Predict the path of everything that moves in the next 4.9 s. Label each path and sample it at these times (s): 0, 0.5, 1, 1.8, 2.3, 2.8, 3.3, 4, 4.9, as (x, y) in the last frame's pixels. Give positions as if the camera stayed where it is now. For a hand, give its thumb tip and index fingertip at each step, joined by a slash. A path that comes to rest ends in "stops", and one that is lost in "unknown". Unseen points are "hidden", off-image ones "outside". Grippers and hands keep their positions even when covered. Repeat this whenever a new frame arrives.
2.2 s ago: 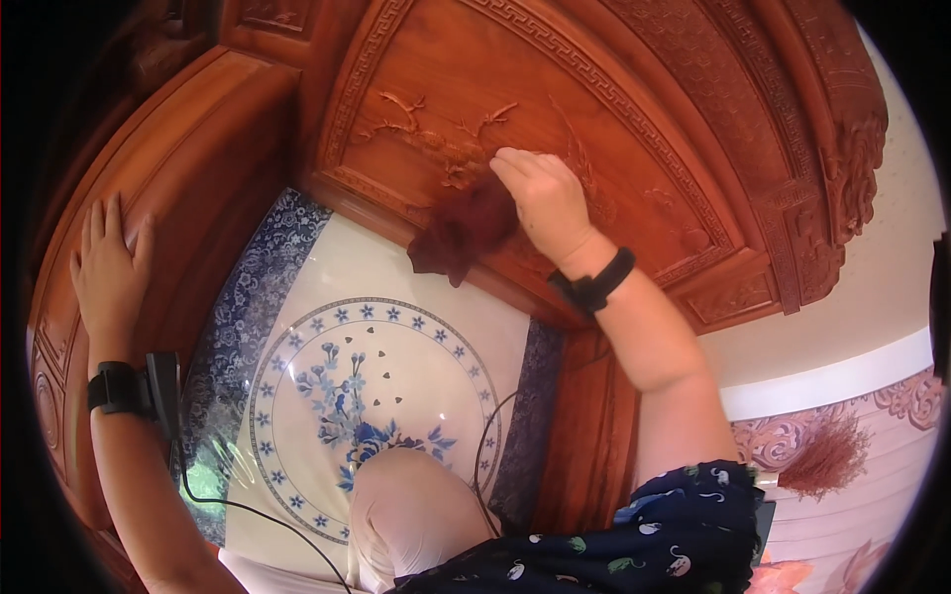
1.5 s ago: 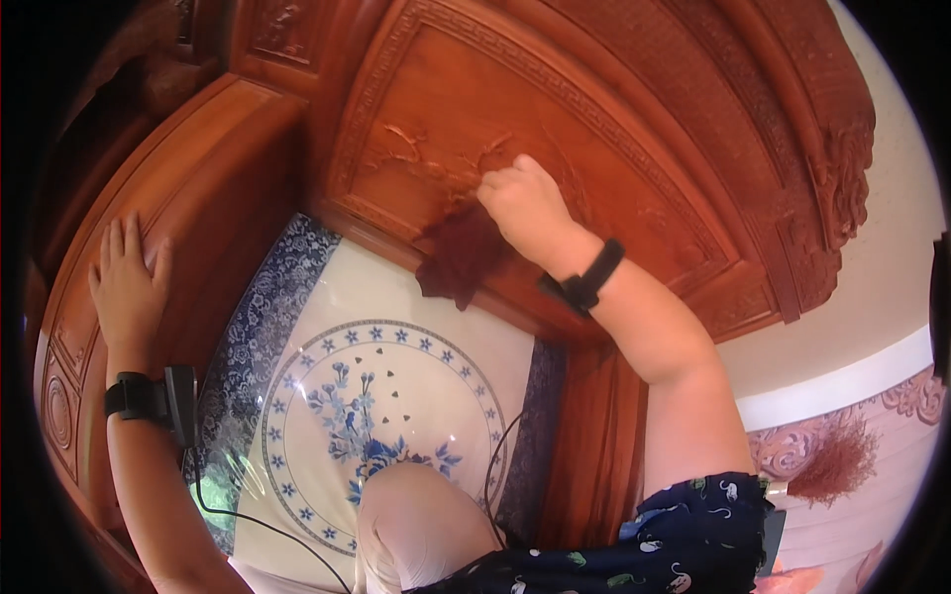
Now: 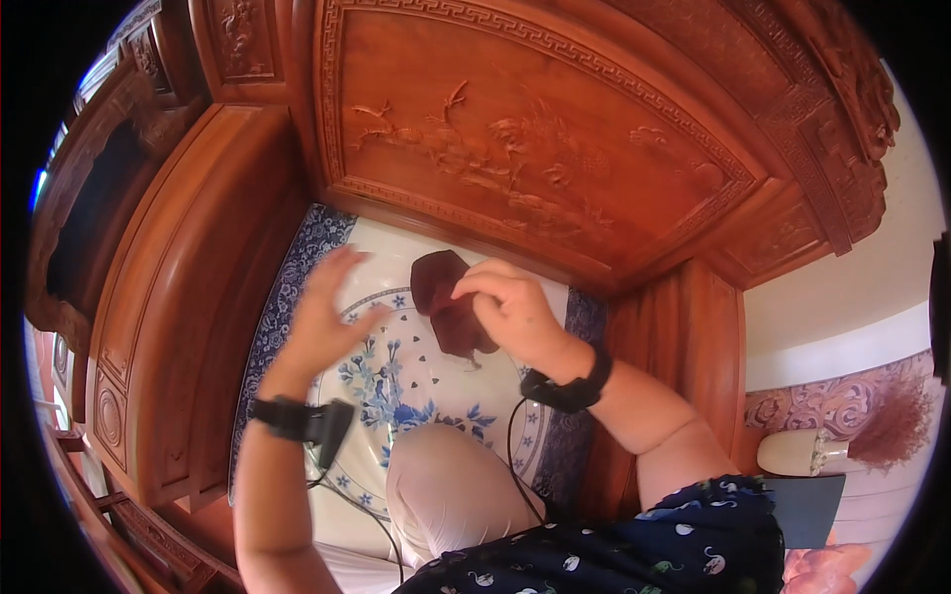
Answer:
dark red cloth: (449, 301) (477, 296) (480, 233) (482, 235) (481, 239) (486, 234) (495, 235) stops
left hand: (375, 312)/(361, 257) (455, 224)/(456, 223) (464, 203)/(467, 180) (460, 196)/(465, 176) (458, 198)/(459, 174) (464, 202)/(476, 178) (477, 197)/(476, 176) (470, 208)/(475, 185) (474, 212)/(472, 188)
right hand: (484, 294)/(463, 292) (555, 305)/(545, 277) (566, 309)/(554, 302) (553, 330)/(539, 325) (555, 324)/(540, 321) (558, 317)/(546, 314) (555, 324)/(540, 321) (553, 331)/(537, 330) (551, 331)/(535, 330)

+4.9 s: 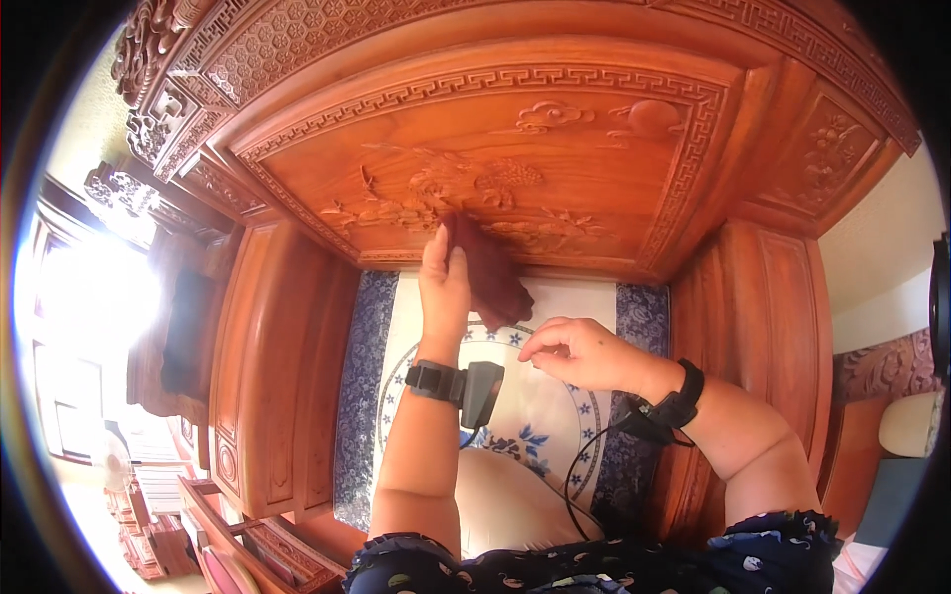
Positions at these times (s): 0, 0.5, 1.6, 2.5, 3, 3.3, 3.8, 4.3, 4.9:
dark red cloth: (489, 272) (489, 266) (512, 267) (508, 259) (508, 259) (517, 269) (533, 261) (531, 262) (539, 269)
left hand: (457, 252)/(452, 228) (457, 239)/(453, 216) (478, 241)/(479, 218) (471, 234)/(473, 208) (468, 239)/(471, 213) (483, 248)/(485, 225) (503, 240)/(494, 210) (496, 257)/(493, 218) (510, 244)/(507, 210)
right hand: (537, 361)/(524, 361) (531, 366)/(521, 365) (532, 362)/(522, 361) (544, 349)/(529, 346) (540, 352)/(524, 348) (540, 351)/(525, 347) (540, 352)/(528, 351) (547, 343)/(533, 340) (549, 347)/(537, 347)

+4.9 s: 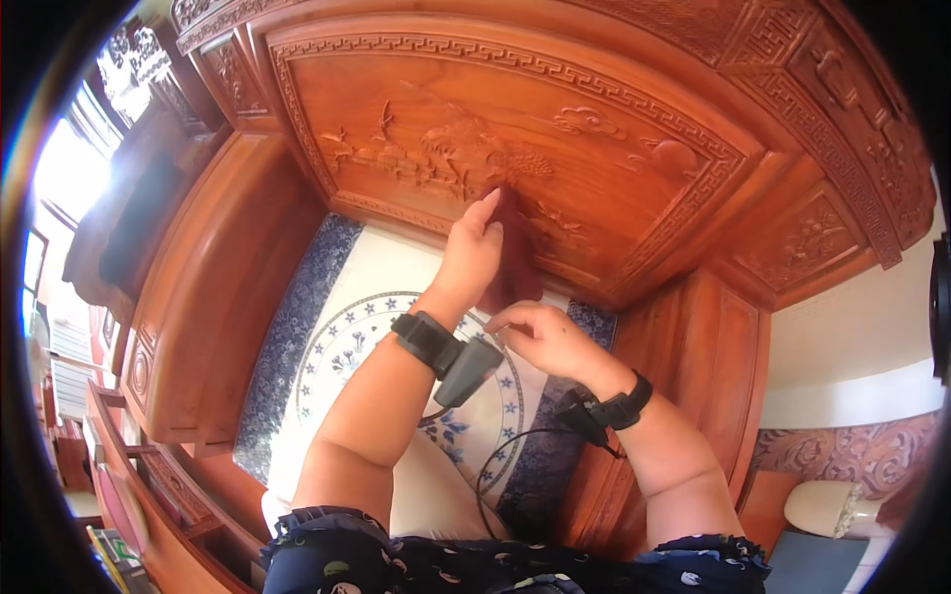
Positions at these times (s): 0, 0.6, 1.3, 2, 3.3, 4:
dark red cloth: (514, 258) (474, 307) (475, 226) (465, 257) (496, 281) (470, 259)
left hand: (496, 226)/(504, 194) (467, 284)/(497, 259) (361, 359)/(340, 353) (375, 374)/(337, 355) (383, 382)/(339, 355) unknown
right hand: (504, 334)/(492, 331) (487, 319)/(506, 251) (508, 166)/(515, 159) (488, 203)/(488, 191) (501, 234)/(495, 224) (483, 199)/(482, 184)

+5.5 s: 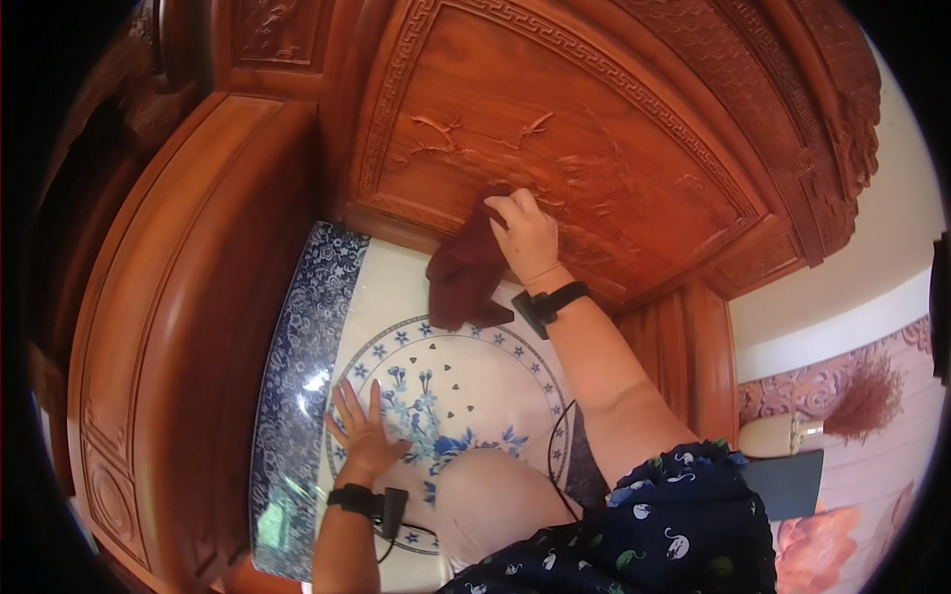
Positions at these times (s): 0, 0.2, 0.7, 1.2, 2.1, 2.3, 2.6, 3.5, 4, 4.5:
dark red cloth: (470, 267) (466, 270) (509, 312) (409, 519) (552, 311) (534, 266) (523, 243) (532, 247) (542, 247) (505, 253)
left hand: (409, 452)/(367, 386) (412, 446)/(374, 379) (341, 463)/(314, 398) (354, 554)/(343, 491) (226, 308)/(193, 239) (203, 317)/(158, 233) (202, 325)/(156, 233) unknown
right hand: (493, 221)/(489, 205) (506, 225)/(506, 212) (544, 267)/(543, 259) (536, 458)/(513, 408) (591, 294)/(562, 289) (571, 252)/(558, 263) (545, 238)/(566, 255) (543, 240)/(565, 247) (541, 241)/(566, 251) (548, 238)/(541, 256)

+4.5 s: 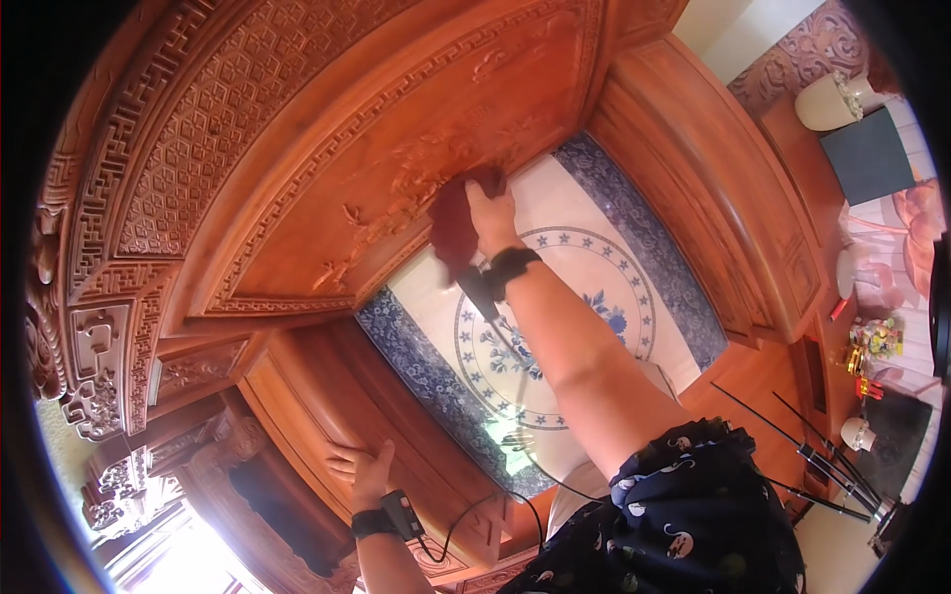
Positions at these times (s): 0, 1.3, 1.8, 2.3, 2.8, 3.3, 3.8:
dark red cloth: (455, 217) (496, 198) (459, 182) (463, 205) (481, 169) (456, 187) (471, 205)
right hand: (465, 178)/(480, 176) (491, 188)/(513, 167) (463, 157)/(489, 142) (479, 163)/(497, 153) (480, 175)/(501, 153) (462, 159)/(492, 145) (474, 177)/(501, 157)

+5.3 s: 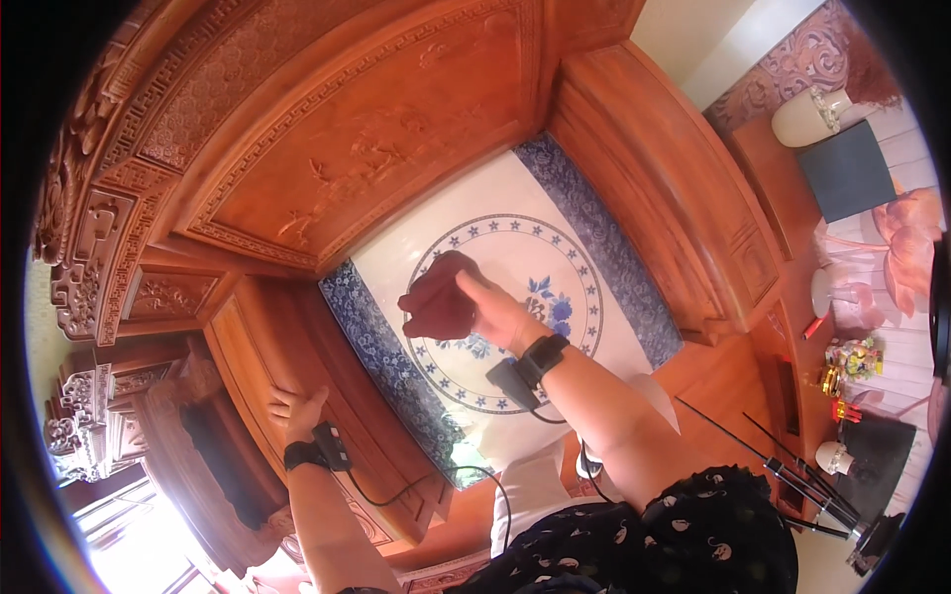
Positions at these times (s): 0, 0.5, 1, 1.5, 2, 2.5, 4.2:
dark red cloth: (438, 298) (532, 334) (561, 330) (547, 230) (503, 165) (516, 151) (505, 159)
left hand: (323, 389)/(267, 391) (386, 384)/(361, 370) (546, 333)/(535, 319) (488, 351)/(437, 359) (491, 358)/(441, 376) (488, 351)/(439, 373) (463, 358)/(438, 376)
right hand: (460, 271)/(443, 270) (547, 307)/(530, 309) (572, 311)/(571, 297) (550, 210)/(550, 199) (512, 139)/(530, 123) (515, 143)/(522, 121) (509, 148)/(508, 125)

